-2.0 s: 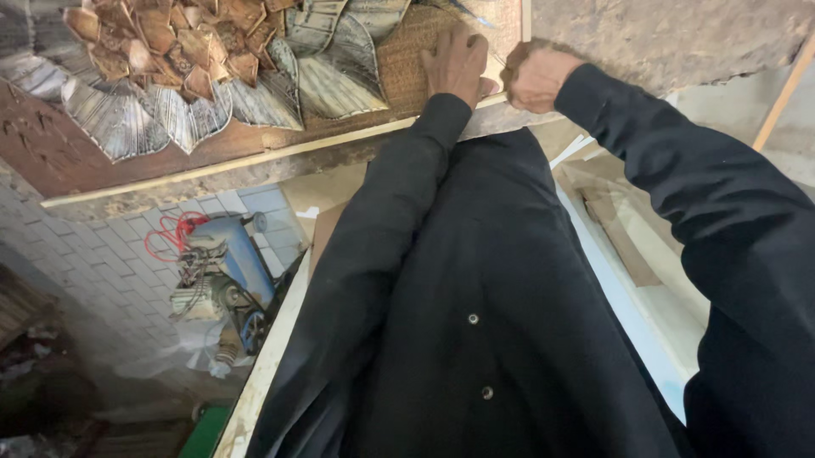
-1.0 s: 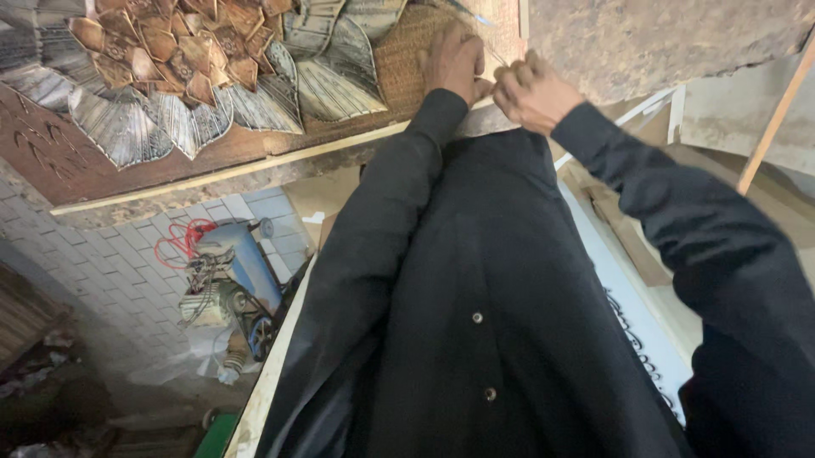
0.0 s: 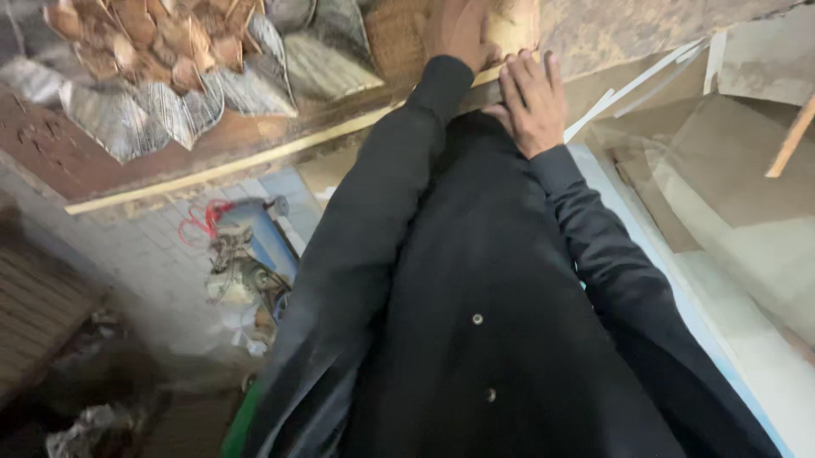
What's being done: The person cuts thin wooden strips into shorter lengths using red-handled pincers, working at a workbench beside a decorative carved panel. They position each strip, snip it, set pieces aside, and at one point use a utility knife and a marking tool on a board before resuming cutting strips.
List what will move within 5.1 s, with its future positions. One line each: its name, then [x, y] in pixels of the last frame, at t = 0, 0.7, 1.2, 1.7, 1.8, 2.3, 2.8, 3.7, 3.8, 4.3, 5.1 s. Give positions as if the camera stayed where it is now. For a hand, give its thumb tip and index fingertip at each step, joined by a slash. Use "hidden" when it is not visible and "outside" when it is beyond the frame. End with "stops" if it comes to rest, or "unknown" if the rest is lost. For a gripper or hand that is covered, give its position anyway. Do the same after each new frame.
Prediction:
long thin wooden strip: [303, 144] [304, 157] [333, 180] [419, 98] [421, 82] [446, 60] [445, 54] [435, 149] [430, 153] [480, 155] [478, 153]
red-handled pincers: hidden hidden hidden outside outside outside outside [600, 123] [603, 130] [577, 131] [628, 135]
left hand: [500, 41]/outside [431, 137]/[424, 110] [433, 166]/[439, 151] [649, 13]/outside outside outside outside [592, 194]/[610, 157] [590, 208]/[614, 159] [563, 201]/[607, 173] [623, 221]/[642, 199]
right hand: [489, 109]/[506, 69] [526, 110]/[533, 98] [564, 155]/[589, 138] [663, 42]/[679, 24] [680, 12]/outside outside outside [788, 60]/outside [794, 62]/outside outside outside

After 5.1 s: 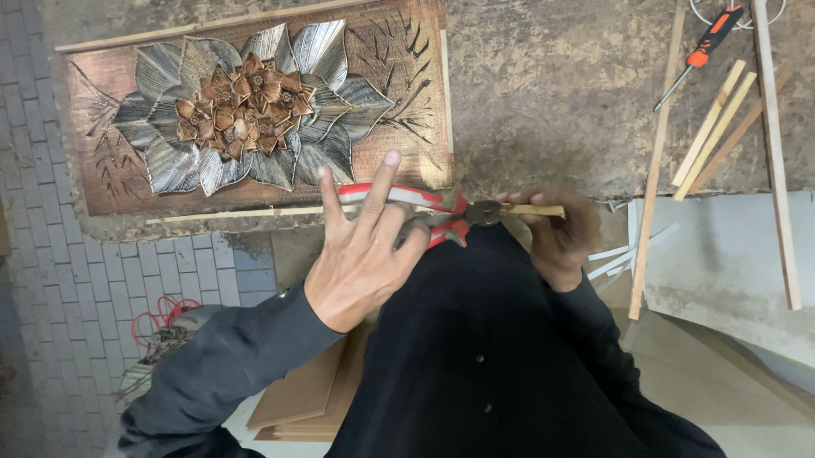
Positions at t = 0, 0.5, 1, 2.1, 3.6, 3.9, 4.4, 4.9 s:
long thin wooden strip: [353, 209] [335, 210] [337, 203] [346, 196] [346, 196] [344, 194] stops
red-handled pincers: [429, 212] [437, 210] [441, 209] [420, 215] [433, 192] [430, 192] [430, 190] [422, 194]
left hand: [411, 243]/[417, 228] [424, 237]/[427, 210] [426, 224]/[432, 197] [400, 223]/[407, 206] [408, 208]/[405, 190] [407, 211]/[402, 198] [424, 226]/[412, 187] [423, 207]/[437, 159]
right hand: [526, 208]/[540, 198] [520, 213]/[535, 203] [523, 203]/[538, 195] [524, 195]/[532, 190] [511, 199]/[524, 189] [507, 199]/[523, 190] [501, 206]/[513, 194] [501, 197]/[513, 189]

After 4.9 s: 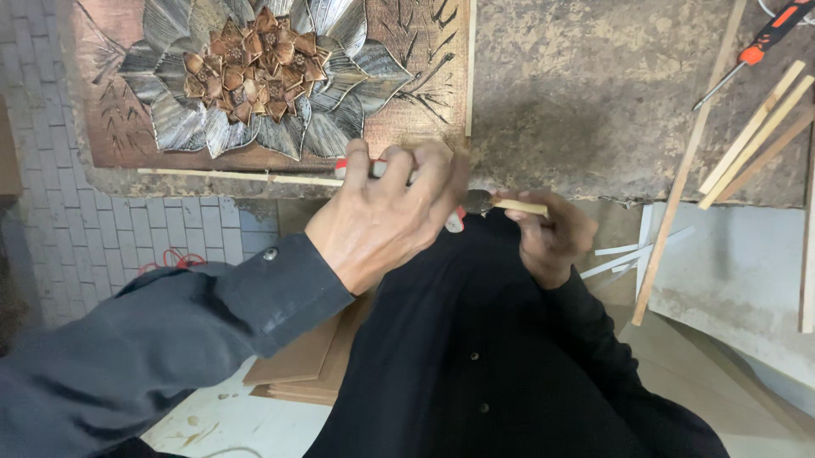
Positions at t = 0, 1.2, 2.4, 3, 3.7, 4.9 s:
long thin wooden strip: [340, 182] [339, 190] [321, 182] [323, 179] [317, 177] [308, 187]
red-handled pincers: [427, 192] [441, 231] [414, 226] [406, 205] [403, 200] [417, 232]
left hand: [425, 209]/[445, 159] [414, 265]/[426, 222] [391, 257]/[405, 201] [384, 230]/[391, 214] [367, 232]/[397, 202] [397, 257]/[404, 238]
right hand: [509, 200]/[524, 193] [519, 197]/[526, 195] [504, 198]/[515, 194] [506, 193]/[516, 190] [506, 191]/[509, 184] [487, 201]/[496, 197]

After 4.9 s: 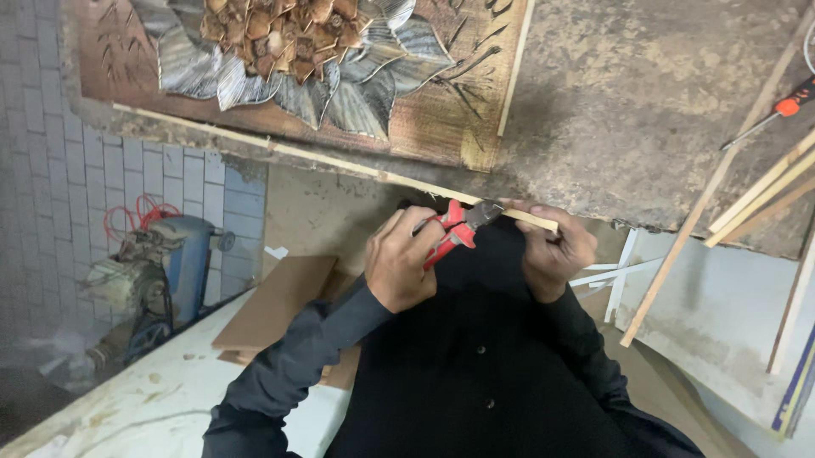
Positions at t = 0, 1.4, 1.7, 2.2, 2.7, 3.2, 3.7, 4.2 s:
long thin wooden strip: [341, 164] [401, 160] [389, 155] [387, 155] [376, 153] [372, 156] [372, 160] [366, 154]
red-handled pincers: [452, 230] [332, 217] [353, 214] [347, 214] [330, 211] [365, 178] [377, 175] [373, 161]
left hand: [426, 253]/[439, 235] [347, 237]/[335, 216] [359, 207]/[346, 186] [348, 216]/[346, 195] [339, 212]/[346, 194] [354, 197]/[355, 186] [379, 192]/[367, 180] [356, 162]/[369, 149]
right hand: [526, 210]/[537, 207] [586, 204]/[606, 198] [591, 209]/[610, 201] [592, 213]/[613, 205] [588, 214]/[608, 208] [605, 227]/[625, 218] [594, 238]/[612, 230] [587, 235]/[605, 229]

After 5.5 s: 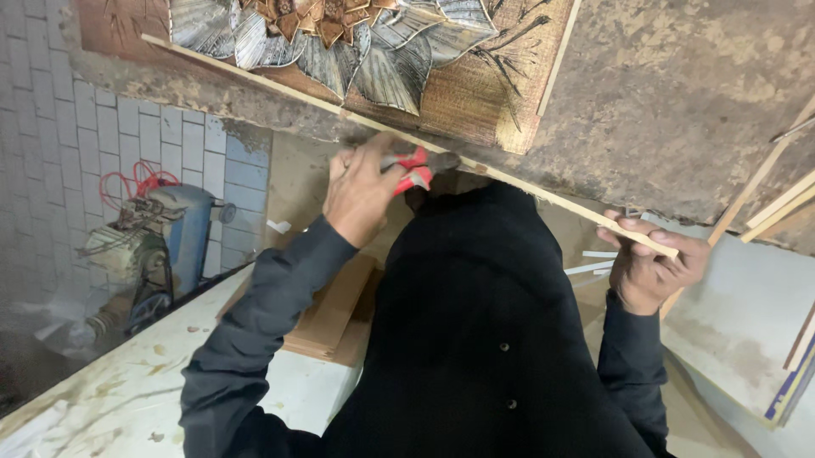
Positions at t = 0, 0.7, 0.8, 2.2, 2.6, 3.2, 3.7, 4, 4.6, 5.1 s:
long thin wooden strip: [414, 141] [414, 143] [415, 143] [407, 143] [389, 122] [410, 134] [417, 139] [415, 137] [418, 140] [419, 142]
red-handled pincers: [410, 170] [440, 146] [442, 142] [431, 177] [426, 170] [419, 200] [416, 190] [408, 197] [407, 199] [443, 150]
left hand: [385, 194]/[400, 171] [415, 157]/[408, 148] [412, 147]/[416, 139] [407, 193]/[410, 165] [424, 202]/[422, 174] [411, 220]/[412, 205] [419, 199]/[415, 193] [408, 210]/[420, 201] [387, 217]/[404, 205] [431, 160]/[433, 151]
right hand: [646, 243]/[664, 234] [655, 245]/[676, 240] [655, 244]/[677, 240] [639, 230]/[656, 227] [614, 231]/[634, 226] [659, 235]/[674, 233] [658, 236]/[673, 234] [658, 234]/[673, 231] [654, 240]/[671, 235] [650, 237]/[665, 233]

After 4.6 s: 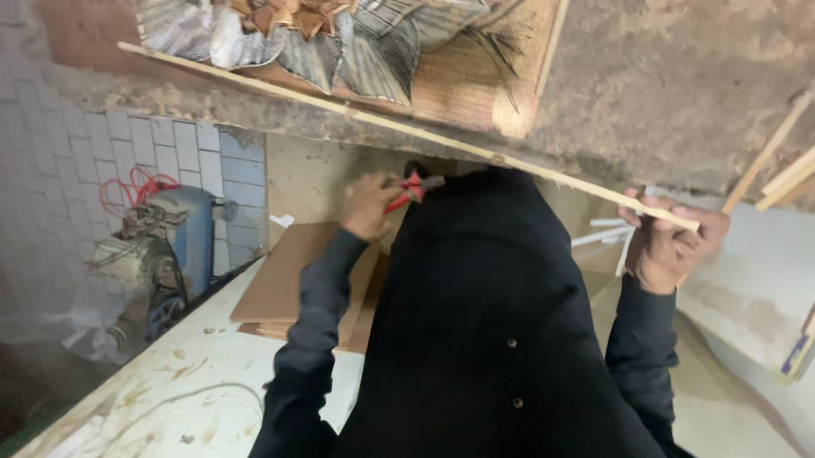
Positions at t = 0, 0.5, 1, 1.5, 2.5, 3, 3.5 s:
long thin wooden strip: [413, 131] [414, 133] [418, 133] [403, 133] [408, 139] [473, 138] [508, 134]
red-handled pincers: [406, 191] [440, 143] [445, 154] [444, 174] [453, 212] [354, 192] [350, 195]
left hand: [387, 211]/[404, 197] [428, 154]/[429, 145] [423, 174]/[431, 148] [422, 194]/[424, 167] [459, 246]/[459, 219] [374, 203]/[348, 194] [349, 169]/[355, 167]
right hand: [668, 222]/[685, 214] [664, 218]/[679, 213] [661, 213]/[675, 208] [650, 213]/[665, 207] [624, 222]/[636, 217] [732, 204]/[738, 208] [813, 214]/[785, 211]

